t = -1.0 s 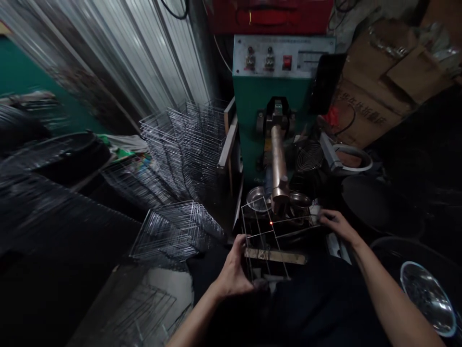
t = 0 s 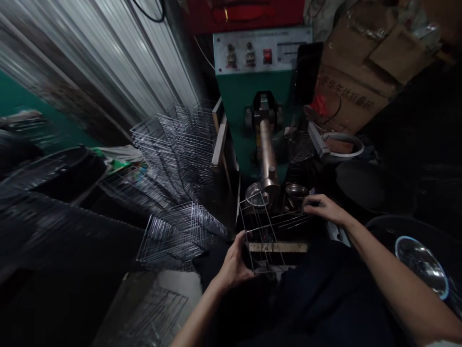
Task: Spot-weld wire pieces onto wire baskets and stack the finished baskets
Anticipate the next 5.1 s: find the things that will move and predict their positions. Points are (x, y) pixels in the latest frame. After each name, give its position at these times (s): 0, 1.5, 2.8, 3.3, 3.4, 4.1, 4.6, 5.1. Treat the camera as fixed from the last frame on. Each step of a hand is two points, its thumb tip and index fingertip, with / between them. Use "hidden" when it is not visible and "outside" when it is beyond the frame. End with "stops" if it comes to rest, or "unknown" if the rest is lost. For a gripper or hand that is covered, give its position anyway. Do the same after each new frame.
wire basket: (266, 231) (268, 218) (265, 208) (286, 269) (296, 289) (289, 334) (298, 317) (297, 317)
left hand: (260, 272)/(247, 231) (266, 250)/(255, 219) (264, 235)/(253, 209) (262, 282)/(253, 262) (255, 294)/(256, 284) (250, 240)/(252, 234) (261, 223)/(263, 225) (259, 213)/(259, 217)
right hand: (302, 208)/(305, 212) (304, 200)/(306, 198) (289, 189)/(296, 194) (330, 216)/(328, 203) (331, 219)/(326, 208) (285, 228)/(279, 226) (290, 221)/(286, 221) (287, 211)/(284, 211)

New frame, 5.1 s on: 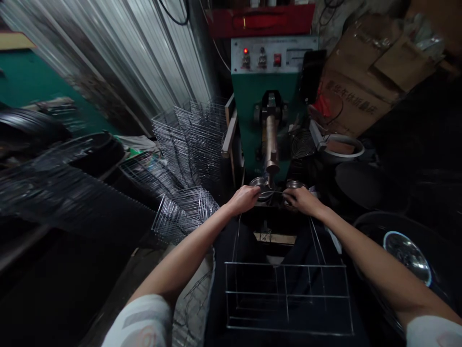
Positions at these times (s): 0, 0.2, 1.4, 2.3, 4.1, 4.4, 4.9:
wire basket: (286, 280) (288, 278) (291, 269) (289, 253) (256, 224) (255, 225) (253, 221)
left hand: (259, 195)/(259, 198) (259, 192)/(259, 196) (258, 191)/(259, 195) (259, 191)/(261, 193) (250, 266)/(243, 226) (249, 265)/(244, 226) (248, 257)/(240, 222)

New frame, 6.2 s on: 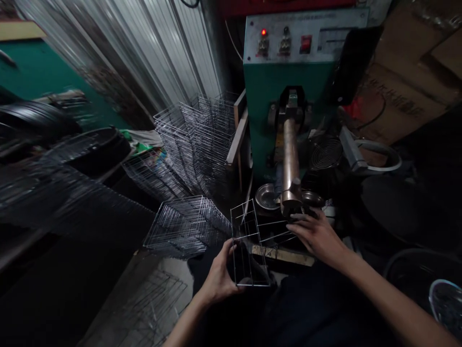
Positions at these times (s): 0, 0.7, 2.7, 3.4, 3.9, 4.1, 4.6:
wire basket: (254, 244) (251, 238) (246, 263) (232, 255) (232, 234) (231, 240) (228, 224)
short wire rod: hidden hidden hidden hidden (392, 295) (325, 267) (296, 228)
left hand: (245, 281)/(237, 240) (243, 271)/(234, 237) (224, 339)/(223, 254) (195, 296)/(201, 227) (203, 296)/(201, 221) (207, 303)/(205, 224) (185, 327)/(187, 222)

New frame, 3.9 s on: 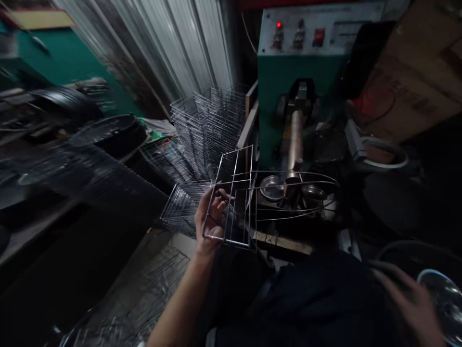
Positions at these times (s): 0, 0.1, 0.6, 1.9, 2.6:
wire basket: (242, 198) (242, 200) (237, 196) (231, 181) (231, 172)
short wire rod: (375, 266) (319, 242) (295, 210) (306, 197) (304, 199)
left hand: (220, 234)/(217, 187) (223, 237)/(221, 188) (213, 237)/(210, 180) unknown
right hand: (371, 271)/(365, 263) (325, 251)/(317, 241) (298, 218)/(283, 212) (304, 207)/(293, 205) (306, 206)/(294, 205)

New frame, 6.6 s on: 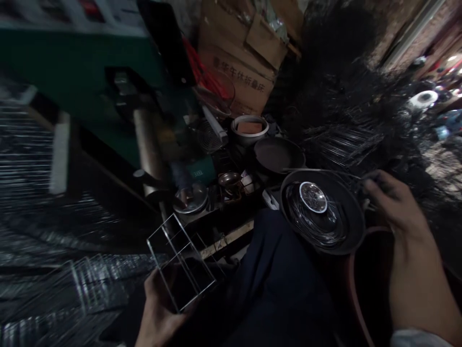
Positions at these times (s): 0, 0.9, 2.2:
wire basket: (180, 262) (164, 255) (175, 228)
bent wire handle: (328, 174) (204, 218) (199, 203)
left hand: (195, 297)/(165, 267) (178, 295)/(136, 265) (185, 258)/(150, 232)
right hand: (358, 178)/(357, 182) (212, 207)/(229, 207) (202, 195)/(218, 194)

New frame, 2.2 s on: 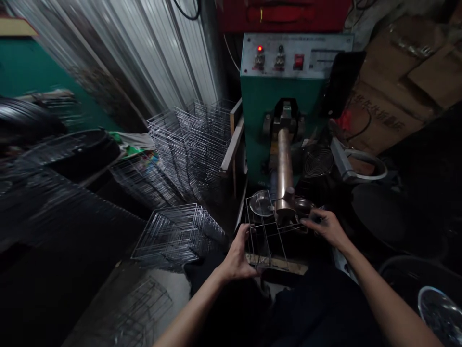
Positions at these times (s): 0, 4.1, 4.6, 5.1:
wire basket: (267, 234) (266, 220) (266, 230) (256, 250)
left hand: (262, 267)/(252, 225) (271, 266)/(263, 218) (266, 278)/(257, 217) (247, 291)/(242, 242)

